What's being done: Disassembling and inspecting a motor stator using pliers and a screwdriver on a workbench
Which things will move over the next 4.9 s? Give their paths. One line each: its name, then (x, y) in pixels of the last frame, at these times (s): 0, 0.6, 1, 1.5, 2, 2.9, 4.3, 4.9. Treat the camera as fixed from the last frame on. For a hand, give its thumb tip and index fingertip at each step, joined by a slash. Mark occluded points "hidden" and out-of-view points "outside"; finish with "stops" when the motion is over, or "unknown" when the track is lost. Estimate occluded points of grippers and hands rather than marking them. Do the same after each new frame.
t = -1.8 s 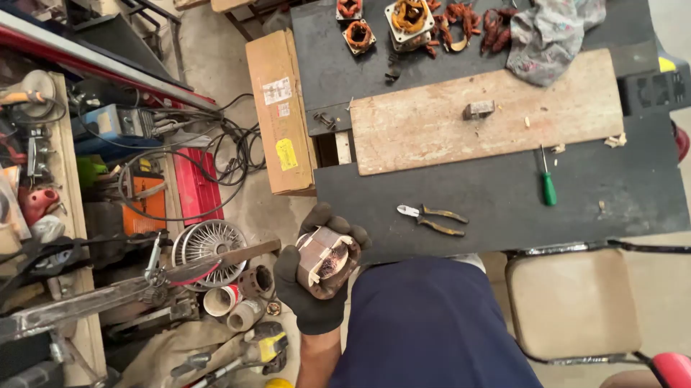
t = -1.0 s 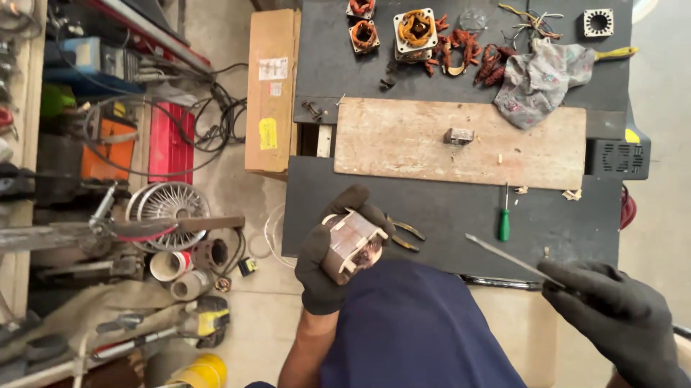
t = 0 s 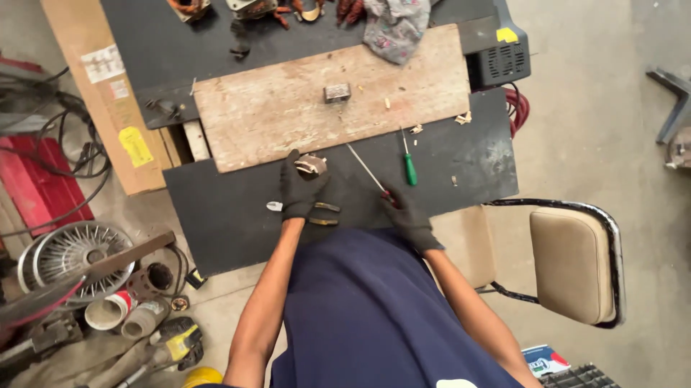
metal motor stator with cut windings: (310, 166) (316, 184) (316, 183) (307, 183) (249, 248) (284, 225) stops
green-handled screwdriver: (408, 157) (408, 157) (408, 157) (412, 155) (290, 232) (316, 199) (278, 225) hidden
left hand: (323, 172)/(296, 151) (337, 189)/(314, 164) (328, 192)/(304, 168) (329, 186)/(305, 180) (271, 244)/(248, 242) (304, 229)/(269, 213) (265, 198)/(268, 209) (266, 198)/(277, 205)
right hand: (383, 200)/(386, 182) (379, 187)/(374, 171) (408, 162)/(416, 157) (403, 165)/(408, 163) (293, 241)/(284, 223) (312, 212)/(314, 198) (274, 230)/(283, 225) (279, 247)/(282, 228)

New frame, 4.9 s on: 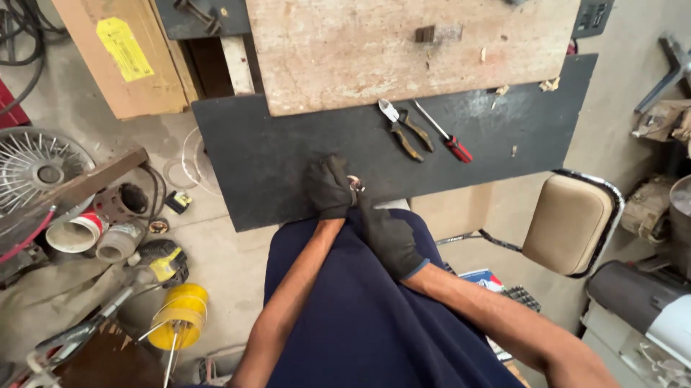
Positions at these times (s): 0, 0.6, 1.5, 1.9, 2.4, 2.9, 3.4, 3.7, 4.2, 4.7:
green-handled screwdriver: hidden hidden (365, 198) (391, 200) (377, 184) (370, 180) (377, 182) (369, 186) (372, 185) hidden
right hand: (363, 222)/(361, 197) (359, 194)/(358, 193) (369, 202)/(368, 195) (393, 206)/(389, 193) (398, 188)/(402, 178) (398, 179)/(393, 182) (396, 184)/(386, 185) (403, 196)/(405, 193) (379, 192)/(377, 186) (375, 194)/(377, 186)

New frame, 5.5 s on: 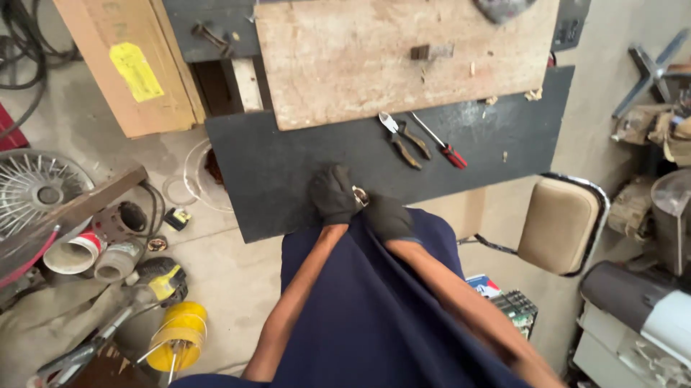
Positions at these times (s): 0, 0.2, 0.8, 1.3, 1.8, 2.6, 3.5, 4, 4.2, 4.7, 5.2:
metal motor stator with cut windings: (357, 197) (357, 198) (355, 199) (351, 196) (357, 213) (323, 202) (323, 204) (322, 202) stops
cutting pliers with yellow-black handles: (402, 138) (402, 138) (402, 138) (397, 137) (394, 137) (386, 206) (358, 204) (357, 208) (357, 206) (353, 200) (350, 200)
left hand: (351, 181)/(345, 173) (347, 176)/(343, 176) (342, 168)/(341, 173) (331, 161)/(331, 173) (361, 203)/(361, 199) (325, 192)/(308, 187) (309, 194)/(309, 194) (307, 194)/(308, 196) (306, 193)/(310, 201) (302, 194)/(306, 194) (300, 195)/(306, 190)
right hand: (362, 194)/(365, 191) (395, 200)/(394, 197) (389, 164)/(379, 145) (397, 149)/(405, 138) (395, 152)/(395, 146) (395, 220)/(384, 197) (364, 215)/(349, 198) (377, 218)/(357, 212) (366, 221)/(355, 206) (359, 213)/(345, 192) (355, 201)/(358, 188)

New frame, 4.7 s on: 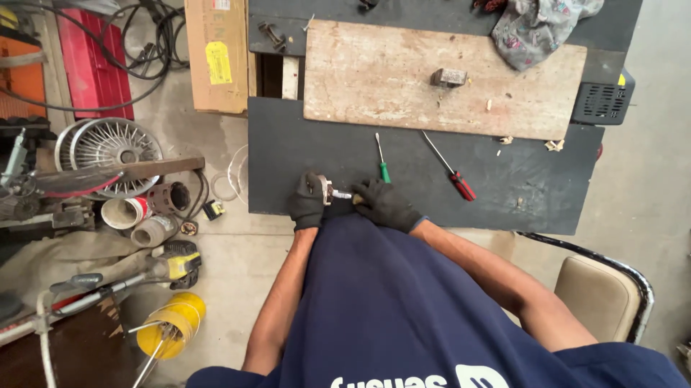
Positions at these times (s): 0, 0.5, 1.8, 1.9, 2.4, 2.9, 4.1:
right hand: (356, 209)/(348, 184) (357, 199)/(364, 190) (352, 208)/(355, 190) stops

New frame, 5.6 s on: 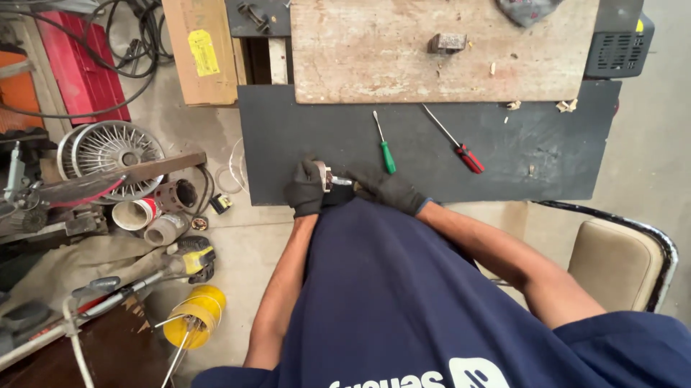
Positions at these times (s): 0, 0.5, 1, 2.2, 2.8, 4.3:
left hand: (306, 163)/(313, 163) (324, 165)/(320, 170) (323, 171)/(316, 167) (315, 159)/(318, 164) (318, 163)/(321, 161) (322, 160)/(321, 166)
right hand: (356, 200)/(351, 179) (363, 185)/(360, 173) (359, 199)/(357, 177) (359, 188)/(365, 178) (348, 180)/(350, 167) (354, 185)/(356, 180)

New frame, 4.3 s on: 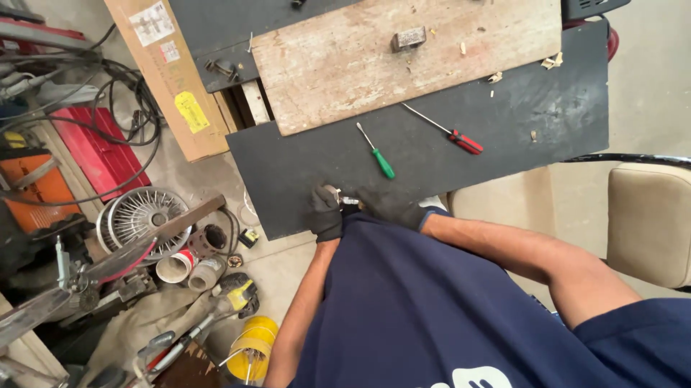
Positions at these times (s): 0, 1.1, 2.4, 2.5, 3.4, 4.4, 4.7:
metal motor stator with cut windings: (333, 196) (331, 197) (314, 200) (313, 199) (311, 201) (276, 289) (360, 145)
cutting pliers with yellow-black handles: (360, 204) (361, 204) (362, 195) (360, 197) (397, 163) (441, 127) (461, 119)
left hand: (319, 184)/(320, 189) (317, 186)/(318, 189) (295, 184)/(303, 181) (295, 184)/(300, 181) (320, 191)/(320, 191) (255, 329)/(288, 242) (339, 184)/(365, 162)
right hand: (355, 199)/(356, 194) (365, 205)/(357, 187) (372, 204)/(373, 189) (370, 207)/(372, 193) (383, 175)/(384, 162) (447, 127)/(429, 113) (462, 119)/(445, 102)

